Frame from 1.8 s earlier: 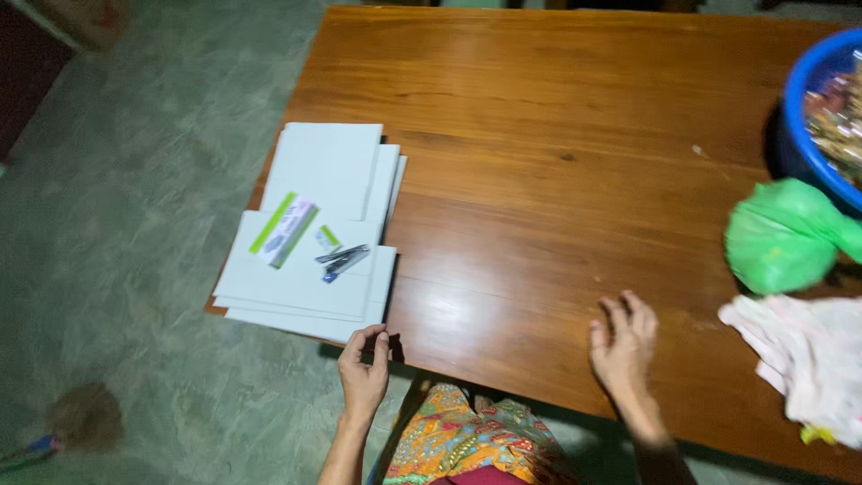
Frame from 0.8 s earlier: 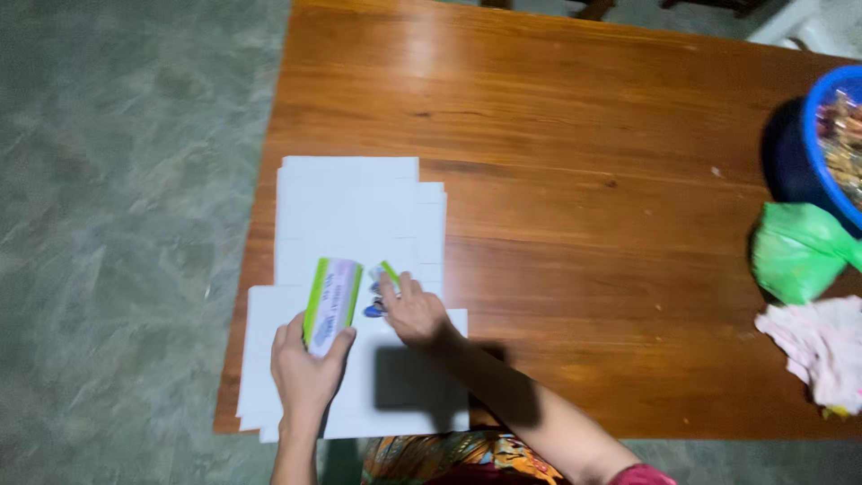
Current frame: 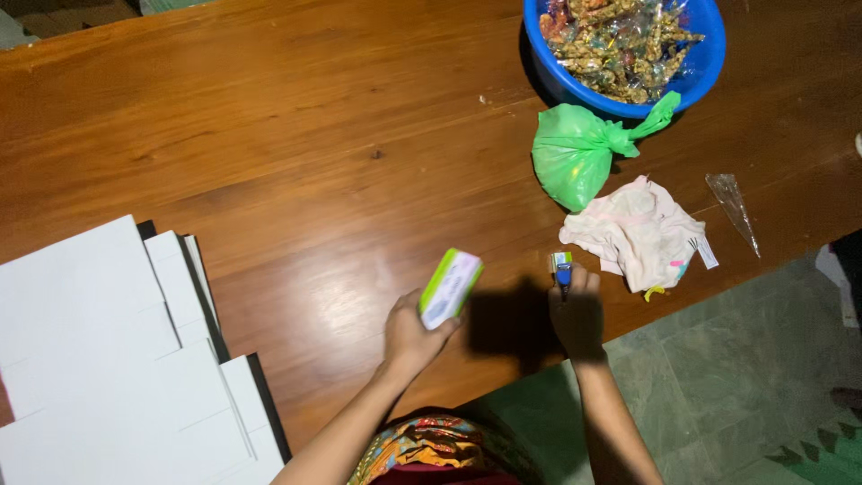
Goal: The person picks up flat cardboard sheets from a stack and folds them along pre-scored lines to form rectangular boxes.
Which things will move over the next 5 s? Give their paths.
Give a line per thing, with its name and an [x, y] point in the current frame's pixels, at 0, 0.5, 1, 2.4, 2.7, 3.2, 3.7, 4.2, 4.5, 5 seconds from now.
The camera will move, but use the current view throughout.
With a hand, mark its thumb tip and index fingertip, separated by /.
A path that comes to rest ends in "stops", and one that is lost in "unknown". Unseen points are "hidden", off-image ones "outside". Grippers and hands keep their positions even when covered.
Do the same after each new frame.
green and white staple carton: [450, 288] [693, 290] stops
blue and metal stapler: [563, 276] [679, 350] [717, 341] stops
tiny green staple box: [562, 259] [718, 334] [732, 342] stops
scored cardboard sheet: hidden hidden hidden [199, 271] [361, 266] [418, 281] [424, 258] [561, 201] [473, 202] [439, 257]
scored cardboard sheet: hidden hidden hidden hidden hidden hidden hidden [349, 244] [239, 270] [233, 268]
left hand: [457, 318]/[439, 293] [504, 319]/[499, 304] [246, 341]/[205, 337] [200, 403]/[181, 300] [272, 404]/[265, 307] [335, 325]/[342, 304] [361, 325]/[376, 299] [297, 322]/[307, 313] [176, 354]/[169, 339] [355, 352]/[356, 328]
right hand: [558, 284]/[569, 264] [679, 339]/[690, 333] [512, 329]/[509, 315] [262, 322]/[278, 265] [412, 301]/[416, 271] [498, 332]/[505, 298] [444, 353]/[438, 325] [602, 301]/[590, 327] [556, 328]/[536, 309] [454, 378]/[452, 347]

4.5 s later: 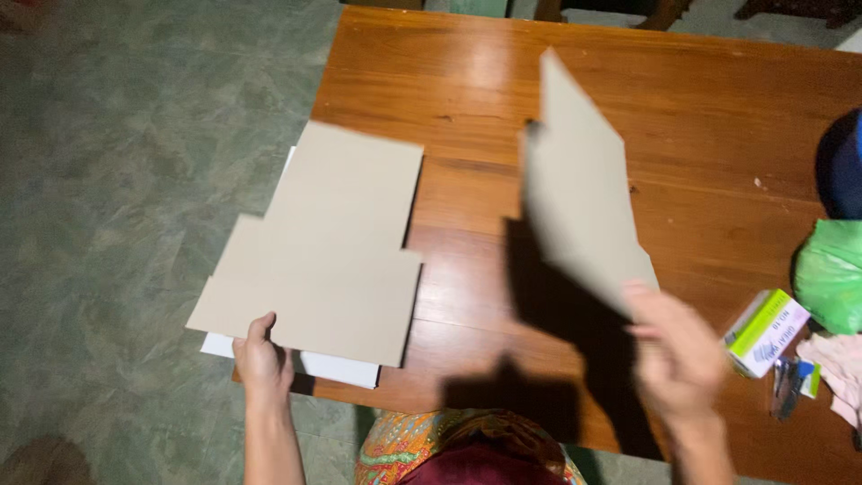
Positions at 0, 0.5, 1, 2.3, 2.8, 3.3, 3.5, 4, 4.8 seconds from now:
scored cardboard sheet: [586, 202] [523, 257] [524, 261] [529, 249] [533, 247] [533, 240] [532, 240] [531, 242] [534, 270]
left hand: [267, 315]/[261, 300] [437, 335]/[440, 313] [469, 342]/[482, 322] [496, 307]/[486, 264] [466, 301]/[483, 289] [489, 274]/[501, 243] [499, 288]/[510, 264] [505, 291]/[520, 255] [507, 287]/[478, 271]
right hand: [659, 325]/[641, 304] [524, 375]/[525, 344] [530, 360]/[530, 334] [532, 339]/[549, 293] [550, 351]/[558, 318] [554, 293]/[570, 268] [555, 309]/[563, 301] [526, 287]/[542, 273] [526, 300]/[521, 292]

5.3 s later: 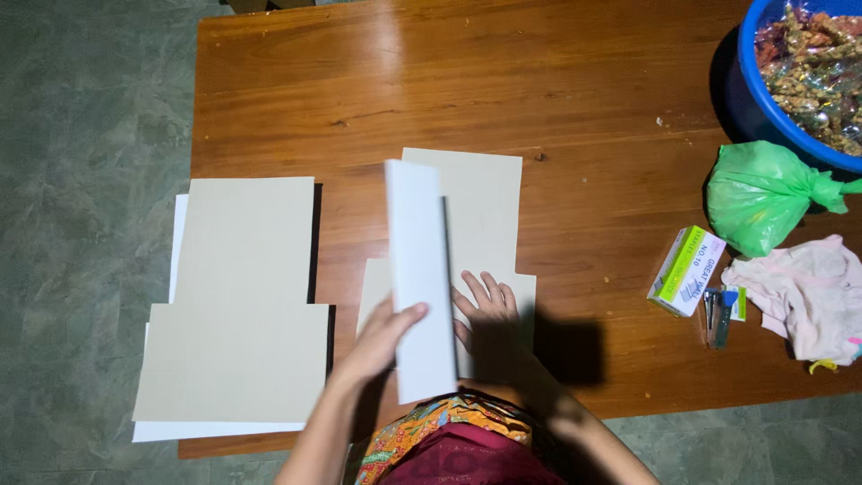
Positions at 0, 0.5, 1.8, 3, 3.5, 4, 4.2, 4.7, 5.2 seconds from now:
scored cardboard sheet: [438, 276] [506, 274] [511, 229] [471, 235] [470, 233] [496, 227] [573, 205] [527, 354] [482, 376]
left hand: [421, 307]/[425, 294] [468, 277]/[455, 244] [460, 273]/[451, 240] [434, 328]/[438, 329] [467, 322]/[463, 284] [482, 309]/[475, 306] [476, 304]/[469, 302] [462, 343]/[458, 301] [420, 363]/[402, 326]
right hand: [455, 326]/[452, 288] [473, 338]/[472, 298] [488, 332]/[469, 278] [483, 329]/[485, 326] [485, 317]/[500, 286] [557, 307]/[568, 264] [595, 273]/[603, 251] [497, 334]/[494, 272] [459, 373]/[476, 356]

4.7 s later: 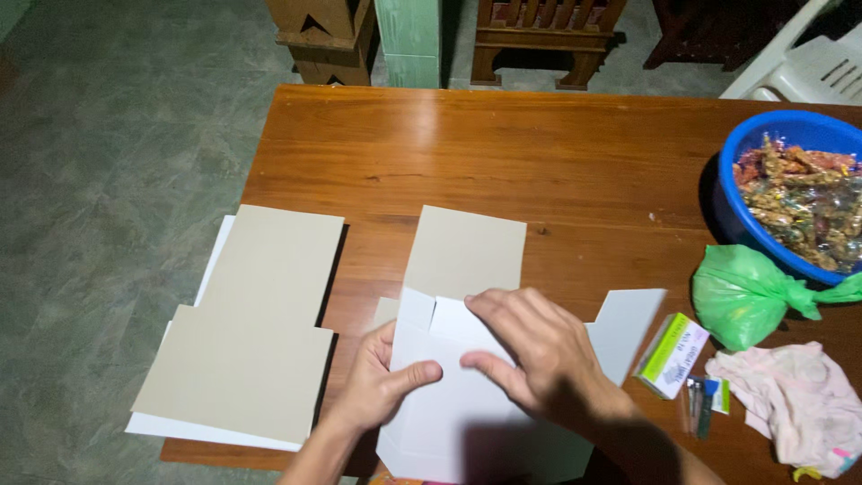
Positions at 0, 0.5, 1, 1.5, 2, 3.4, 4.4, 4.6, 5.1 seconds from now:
scored cardboard sheet: [492, 377] [453, 400] [434, 403] [473, 393] [466, 397] [463, 387] [460, 346] [463, 323] [497, 357]
left hand: [440, 363]/[442, 329] [400, 378]/[391, 343] [376, 358]/[361, 345] [393, 365]/[391, 347] [397, 362]/[402, 326] [397, 324]/[373, 273] [367, 321]/[367, 334] [330, 290]/[328, 273] [450, 334]/[446, 334]
right hand: [466, 350]/[470, 298] [434, 397]/[452, 385] [455, 378]/[454, 324] [454, 373]/[480, 369] [472, 365]/[481, 346] [460, 360]/[476, 348] [510, 277]/[467, 271] [543, 289]/[532, 262] [520, 324]/[516, 306]

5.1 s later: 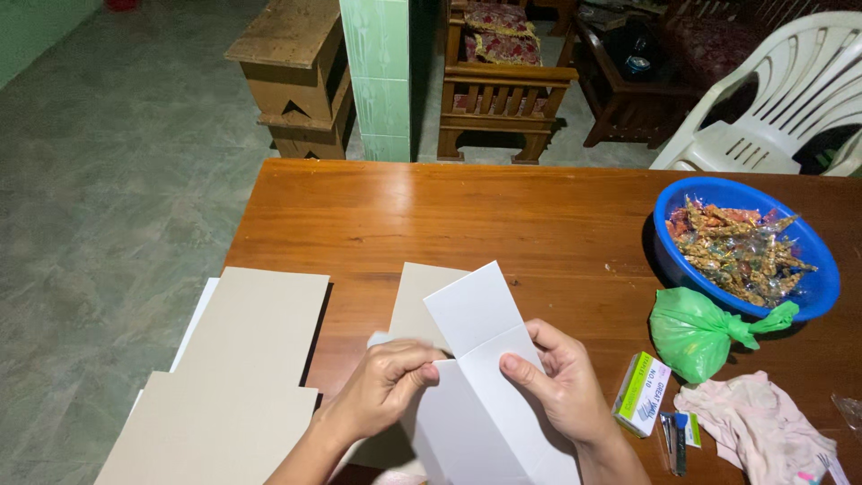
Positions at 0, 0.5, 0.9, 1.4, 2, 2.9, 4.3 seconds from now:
scored cardboard sheet: [485, 391] [462, 408] [446, 422] [443, 293] [482, 323] [383, 287] [402, 301]
left hand: [441, 370]/[437, 372] [420, 378]/[418, 380] [430, 371]/[425, 370] [355, 309]/[357, 299] [434, 396]/[447, 362] [379, 344]/[407, 328] [400, 352]/[407, 355]
right hand: [503, 359]/[498, 344] [502, 393]/[489, 342] [491, 368]/[489, 373] [554, 317]/[586, 285] [436, 398]/[425, 369] [439, 392]/[434, 376] [505, 373]/[521, 355]

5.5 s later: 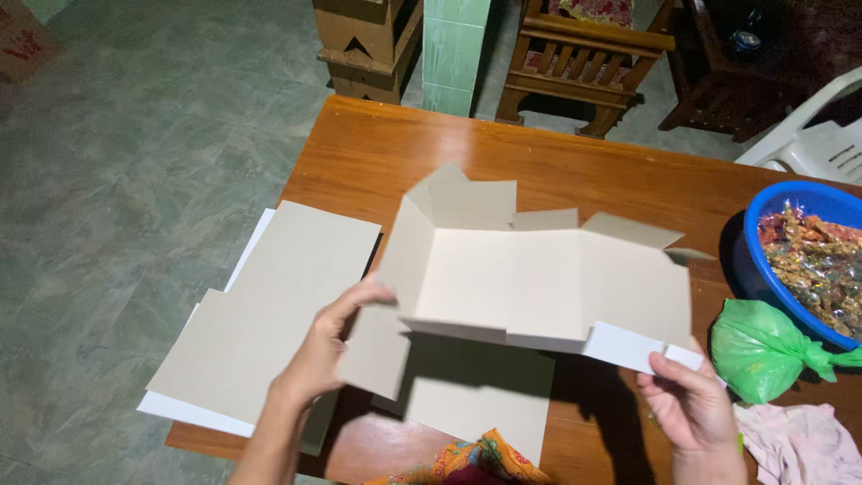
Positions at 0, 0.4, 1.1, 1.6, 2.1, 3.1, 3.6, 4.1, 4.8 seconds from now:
scored cardboard sheet: [532, 283] [543, 282] [559, 303] [620, 294] stops
scored cardboard sheet: [478, 397] [478, 397] [478, 397] [478, 397] [493, 325] [474, 302] [469, 300] [469, 284] [461, 305]
left hand: [388, 341]/[373, 286] [384, 352]/[383, 328] [523, 392]/[496, 338] [416, 377]/[386, 340] [415, 355]/[410, 362] [414, 379]/[397, 344] [410, 377]/[398, 351] [472, 376]/[448, 347] [399, 358]/[403, 342]
right hand: [659, 359]/[662, 335] [709, 365]/[716, 329] [633, 333]/[610, 323] [590, 363]/[588, 361] [486, 437]/[486, 397] [471, 409]/[467, 383] [474, 389]/[475, 382] [486, 363]/[497, 362] [569, 314]/[606, 267]

